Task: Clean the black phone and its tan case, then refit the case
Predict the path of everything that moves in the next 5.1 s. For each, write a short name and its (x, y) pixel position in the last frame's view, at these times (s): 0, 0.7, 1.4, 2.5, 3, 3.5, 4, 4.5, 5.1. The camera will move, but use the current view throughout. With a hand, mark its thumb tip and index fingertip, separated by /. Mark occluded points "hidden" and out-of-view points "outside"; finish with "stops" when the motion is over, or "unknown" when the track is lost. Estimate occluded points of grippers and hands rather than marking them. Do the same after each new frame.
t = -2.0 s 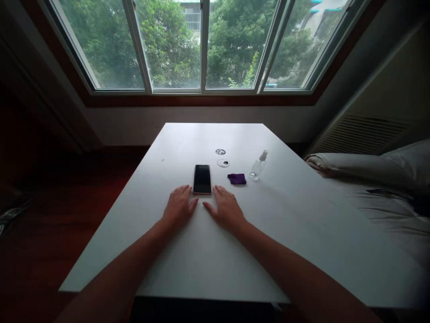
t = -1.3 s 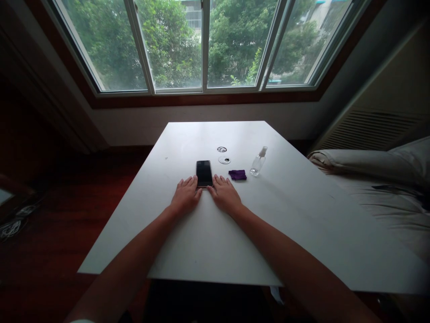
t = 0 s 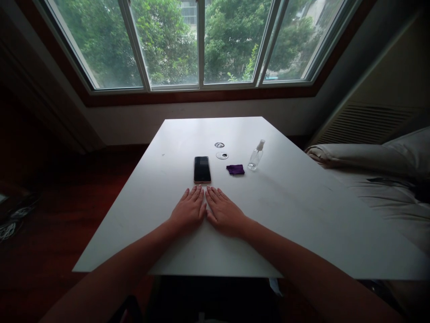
right hand: (205, 212)/(204, 192) (204, 208)/(202, 190) (204, 207)/(202, 190) (204, 207)/(202, 190) (204, 207)/(202, 190) (204, 207)/(202, 190) (209, 193)/(209, 180) (221, 178)/(223, 174) (204, 184)/(212, 167)

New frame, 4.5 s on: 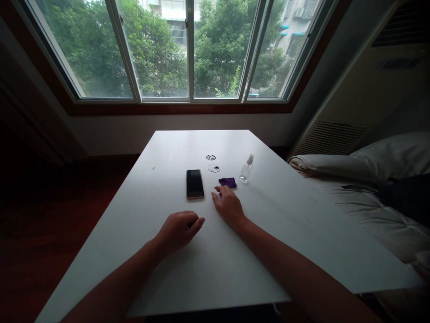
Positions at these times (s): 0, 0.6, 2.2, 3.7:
black phone: (195, 183) (196, 185) (185, 206) (187, 205)
tan phone case: hidden (196, 188) (186, 208) (187, 206)
left hand: (203, 222)/(197, 232) (183, 192)/(182, 191) (172, 181)/(176, 189) (181, 177)/(187, 188)
right hand: (215, 193)/(216, 189) (198, 200)/(205, 182) (189, 226)/(193, 211) (188, 237)/(199, 235)

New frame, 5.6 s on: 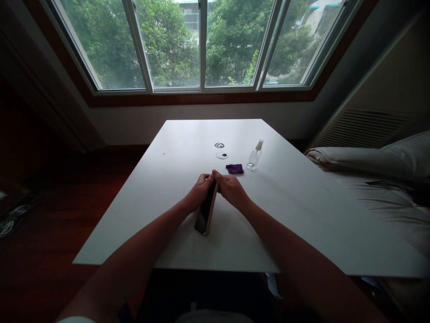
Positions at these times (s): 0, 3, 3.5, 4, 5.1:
black phone: (206, 206) (196, 194) (196, 195) (198, 193) (195, 184)
tan phone case: (211, 208) (201, 194) (201, 195) (205, 194) (211, 181)
right hand: (215, 174)/(219, 189) (199, 194)/(205, 201) (199, 196)/(202, 201) (204, 193)/(207, 197) (216, 179)/(218, 185)

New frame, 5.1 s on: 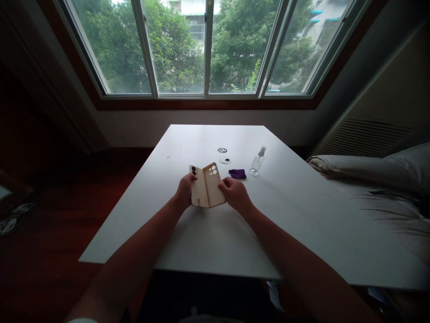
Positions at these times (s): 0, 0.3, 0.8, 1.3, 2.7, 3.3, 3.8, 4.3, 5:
black phone: (199, 187) (179, 179) (186, 182) (218, 178) (223, 192) stops
tan phone case: (214, 185) (216, 182) (198, 181) stops
clear spray bottle: (257, 162) (257, 162) (257, 162) (257, 162) (257, 162) (259, 162) (258, 161) (216, 177) (215, 181)
clear bottle cap: (263, 151) (263, 151) (263, 151) (263, 151) (263, 151) (262, 150) (263, 149) (209, 165) (227, 176)
left hand: (198, 174)/(202, 174) (178, 171)/(179, 164) (187, 170)/(187, 169) (203, 169)/(202, 160) (207, 191)/(202, 181) (208, 191)/(204, 179) (221, 204)/(220, 191) (215, 182)/(213, 175) (219, 189)/(212, 177)
right hand: (219, 183)/(221, 188) (222, 180)/(224, 188) (201, 193)/(202, 187) (214, 187)/(214, 184) (247, 169)/(253, 166) (253, 166)/(266, 162) (251, 163)/(259, 159) (212, 187)/(215, 172) (229, 175)/(230, 176)

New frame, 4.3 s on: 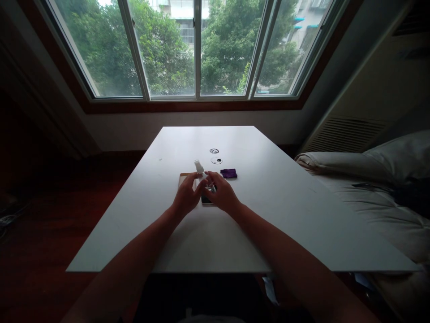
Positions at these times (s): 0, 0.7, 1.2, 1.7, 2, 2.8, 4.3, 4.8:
clear spray bottle: (205, 177) (204, 181) (195, 177) (197, 176) (202, 177) (222, 176) (235, 185) (238, 186)
clear bottle cap: (198, 165) (216, 175) (241, 165) (246, 173) (249, 178) stops
left hand: (205, 182)/(204, 175) (210, 189)/(203, 178) (201, 182)/(193, 172) (204, 182)/(192, 169) (206, 183)/(195, 170) (214, 197)/(210, 185) (212, 192)/(209, 185) (210, 191)/(209, 186)
right hand: (203, 187)/(206, 172) (218, 174)/(221, 176) (239, 164)/(240, 163) (242, 167)/(249, 165) (210, 180)/(219, 159) (225, 169)/(233, 155) (228, 178)/(237, 163) (231, 178)/(242, 166)

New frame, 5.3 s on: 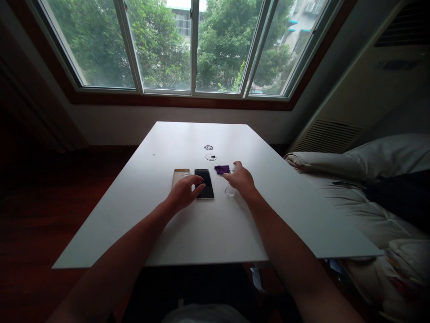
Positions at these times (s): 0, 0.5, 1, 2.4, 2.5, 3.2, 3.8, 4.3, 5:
clear spray bottle: (231, 182) (230, 180) (240, 171) (207, 184) (205, 184) (201, 189) (202, 190) (201, 195) (197, 203)
purple cloth: (222, 169) (222, 169) (225, 168) (191, 175) (191, 176) (188, 177) (190, 178) (188, 177) (183, 174)
left hand: (204, 186)/(203, 182) (204, 185)/(203, 181) (222, 172)/(218, 172) (193, 183)/(194, 165) (194, 182)/(195, 166) (191, 184)/(192, 165) (191, 185)/(195, 166) (188, 181)/(191, 164) (181, 173)/(183, 162)
right hand: (225, 174)/(235, 164) (224, 173)/(233, 161) (236, 164)/(246, 151) (202, 183)/(202, 162) (200, 185)/(200, 165) (195, 188)/(198, 168) (197, 188)/(199, 168) (194, 193)/(195, 173) (189, 204)/(186, 182)

